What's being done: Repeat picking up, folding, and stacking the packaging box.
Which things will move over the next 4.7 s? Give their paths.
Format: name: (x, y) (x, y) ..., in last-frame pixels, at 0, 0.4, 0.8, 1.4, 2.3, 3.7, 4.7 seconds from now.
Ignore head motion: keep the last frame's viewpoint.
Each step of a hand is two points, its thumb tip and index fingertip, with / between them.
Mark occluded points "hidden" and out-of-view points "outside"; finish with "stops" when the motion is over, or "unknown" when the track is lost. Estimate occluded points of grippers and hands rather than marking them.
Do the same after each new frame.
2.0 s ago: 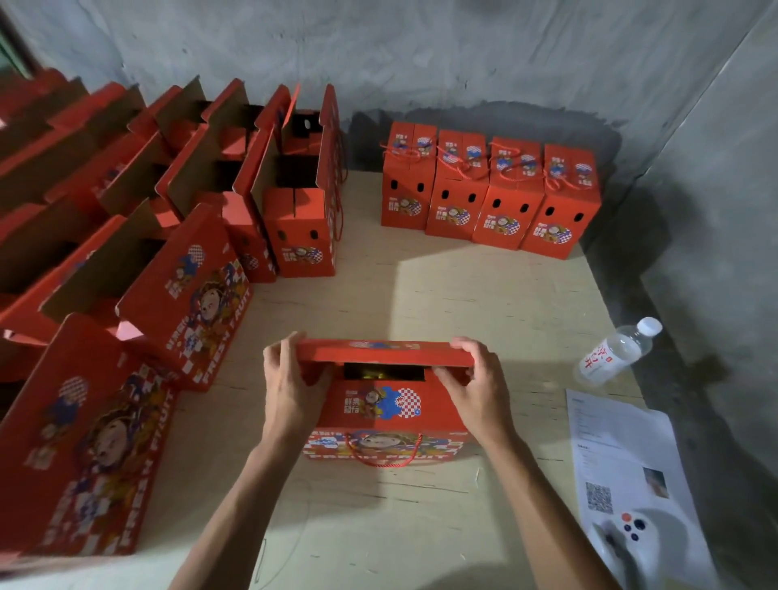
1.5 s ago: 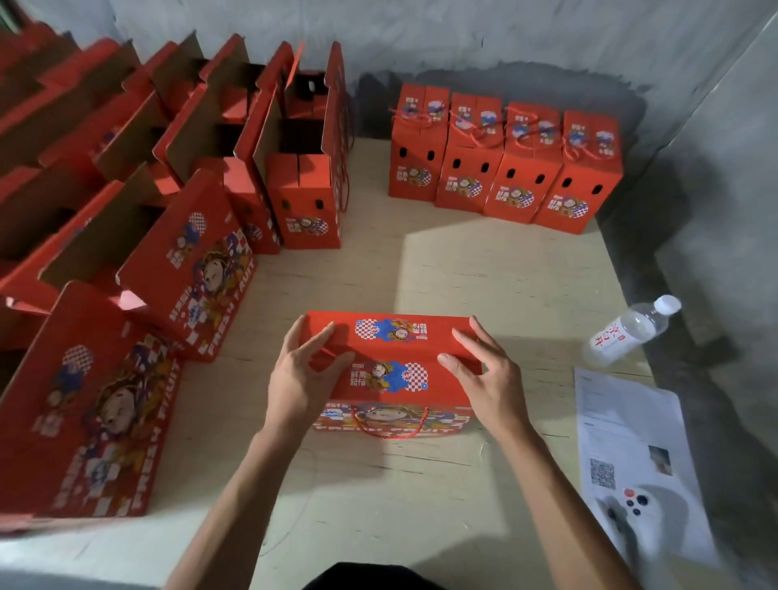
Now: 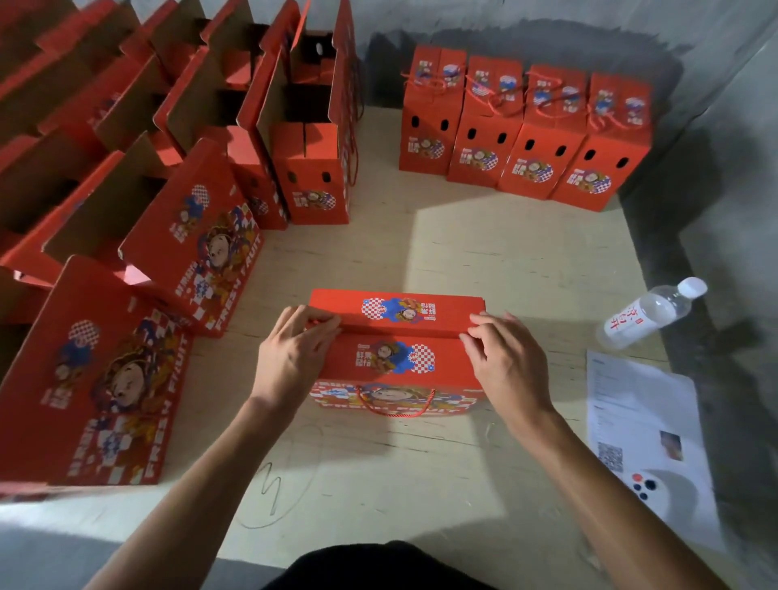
red cardboard fruit box: (396, 350) (398, 351) (403, 346) (405, 348) (405, 361) (611, 216) (609, 211)
left hand: (331, 327)/(334, 322) (363, 353)/(342, 327) (372, 377)/(349, 311) (357, 344)/(366, 347) (373, 255)/(387, 246) (624, 228)/(612, 198) (315, 168)/(299, 130)
right hand: (472, 329)/(479, 332) (463, 329)/(473, 332) (430, 299)/(459, 312) (440, 317)/(443, 329) (364, 297)/(353, 313) (668, 119)/(656, 141) (323, 133)/(343, 130)

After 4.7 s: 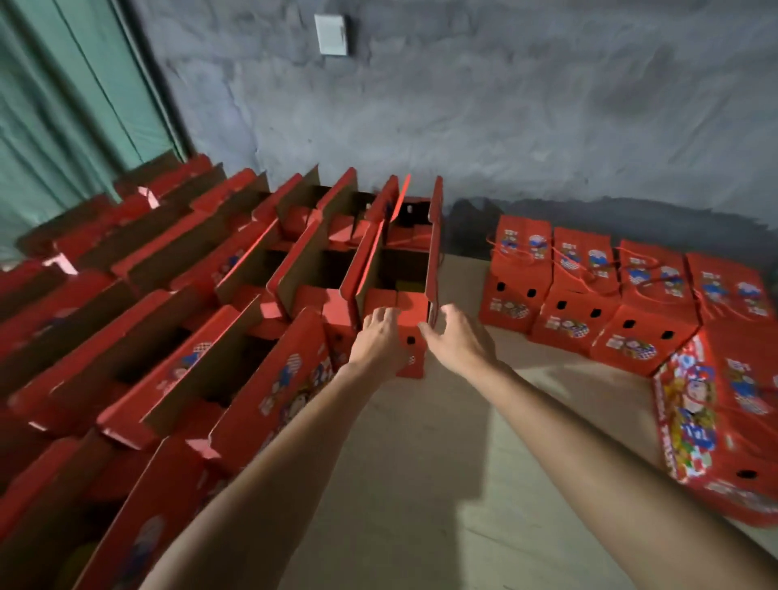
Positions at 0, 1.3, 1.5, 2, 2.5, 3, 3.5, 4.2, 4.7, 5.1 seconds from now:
red cardboard fruit box: (400, 302) (499, 457) (522, 515) (519, 535) (516, 530) (516, 538) (515, 541) (514, 548) (490, 552) (495, 560)
left hand: (407, 348)/(396, 308) (509, 536)/(505, 508) outside outside (446, 533)/(435, 581) outside/(489, 515) (493, 589)/(467, 508) outside/(553, 584) outside outside
right hand: (422, 320)/(440, 314) (638, 487)/(609, 451) (675, 518)/(635, 472) outside (645, 588)/(681, 522) outside/(655, 580) (692, 575)/(725, 546) outside/(596, 552) (591, 535)/(599, 523) outside

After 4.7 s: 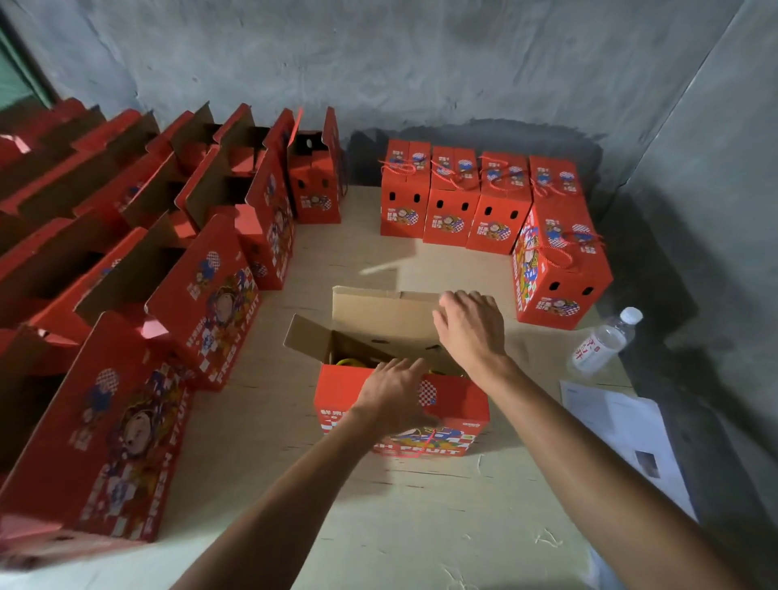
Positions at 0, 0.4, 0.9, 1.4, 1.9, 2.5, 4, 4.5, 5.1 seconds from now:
left hand: (443, 422)/(428, 363) (447, 418)/(425, 370) (325, 331)/(260, 327) (355, 356)/(354, 339) (360, 354)/(331, 327) (360, 363)/(351, 337) (407, 418)/(383, 363) (361, 380)/(334, 344) (368, 370)/(367, 370)
right hand: (441, 310)/(447, 305) (484, 360)/(506, 318) (465, 383)/(461, 364) (449, 350)/(491, 306) (466, 351)/(472, 328) (447, 370)/(465, 347) (450, 374)/(465, 352) (440, 378)/(461, 418) (426, 375)/(439, 375)

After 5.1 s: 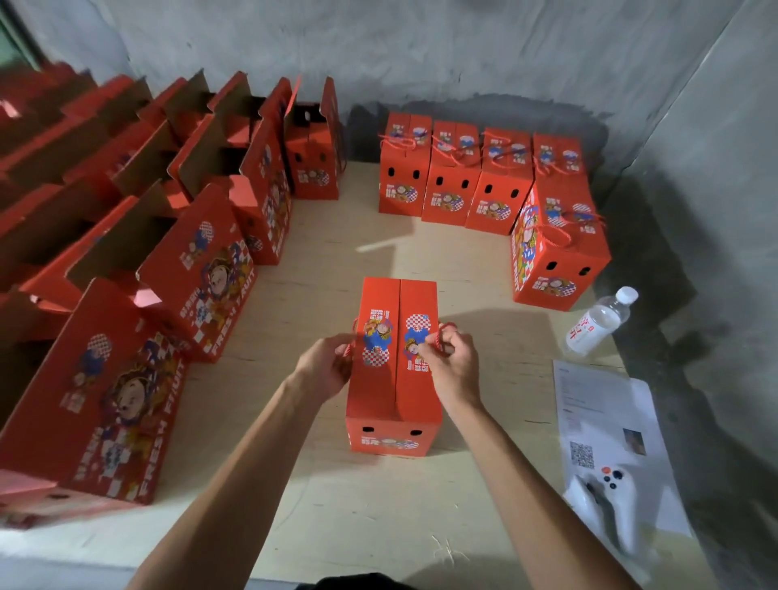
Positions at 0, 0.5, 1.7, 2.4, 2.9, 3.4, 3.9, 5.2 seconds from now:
red cardboard fruit box: (396, 362) (393, 372) (403, 367) (452, 256) (501, 248) (501, 243) (510, 231) (510, 231)
left hand: (361, 342)/(360, 342) (377, 272)/(378, 272) (437, 408)/(386, 318) (463, 290)/(465, 235) (502, 256)/(516, 212) (505, 246)/(507, 214) (459, 249)/(457, 216) (282, 127)/(280, 111)
right hand: (419, 348)/(431, 348) (349, 332)/(354, 337) (386, 266)/(382, 290) (472, 151)/(457, 166) (525, 155)/(515, 175) (505, 213)/(502, 214) (433, 208)/(440, 190) (313, 129)/(315, 114)

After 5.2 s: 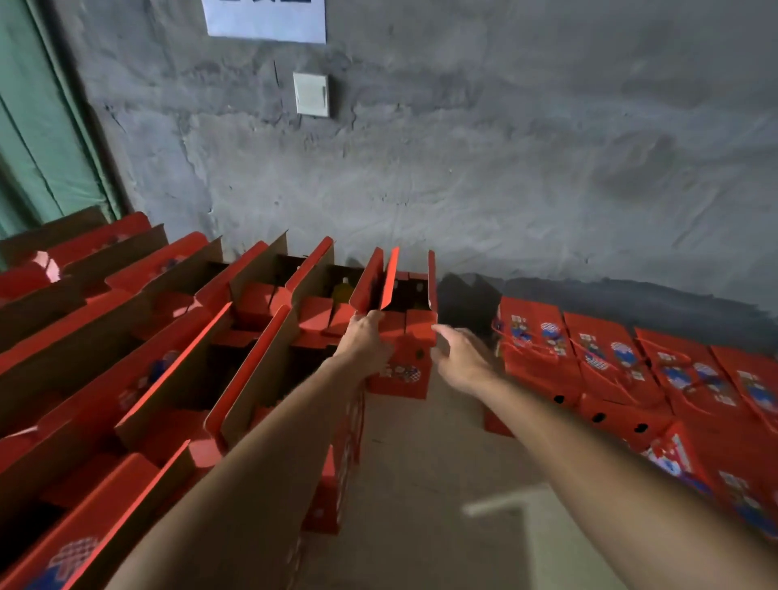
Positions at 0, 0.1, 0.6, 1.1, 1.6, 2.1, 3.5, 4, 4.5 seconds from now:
red cardboard fruit box: (405, 335) (406, 331) (414, 340) (469, 451) outside outside outside outside outside
left hand: (386, 342)/(383, 314) (396, 335)/(398, 313) (403, 336)/(401, 332) (474, 522)/(481, 527) outside unknown
right hand: (431, 348)/(433, 322) (418, 345)/(418, 319) (440, 344)/(437, 349) (560, 506)/(545, 517) outside outside outside outside outside

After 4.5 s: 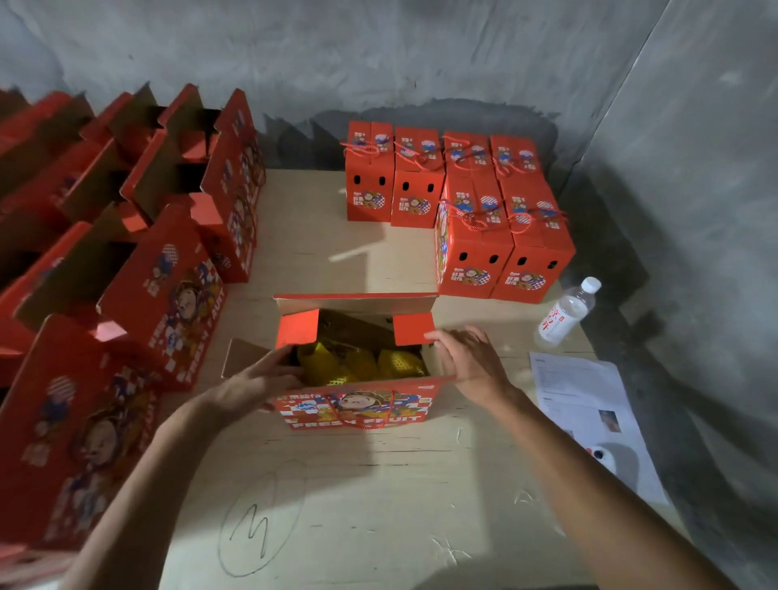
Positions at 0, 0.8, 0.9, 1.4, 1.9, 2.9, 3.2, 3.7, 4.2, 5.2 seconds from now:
red cardboard fruit box: (359, 365) (365, 358) (362, 361) (355, 367) (361, 367) (364, 368) (354, 370) (356, 367) (357, 354) (369, 342)
left hand: (307, 380)/(305, 350) (325, 350)/(282, 317) (310, 340)/(281, 321) (298, 343)/(271, 317) (330, 351)/(311, 321) (327, 355)/(317, 336) (257, 312)/(242, 314) (325, 343)/(306, 283) (351, 337)/(327, 298) (374, 391)/(382, 339)
right hand: (441, 347)/(433, 336) (420, 331)/(439, 302) (419, 332)/(439, 297) (390, 343)/(426, 317) (395, 354)/(418, 324) (418, 366)/(413, 370) (419, 373)/(414, 368) (413, 378)/(415, 372) (427, 357)/(447, 339) (398, 281)/(379, 271)

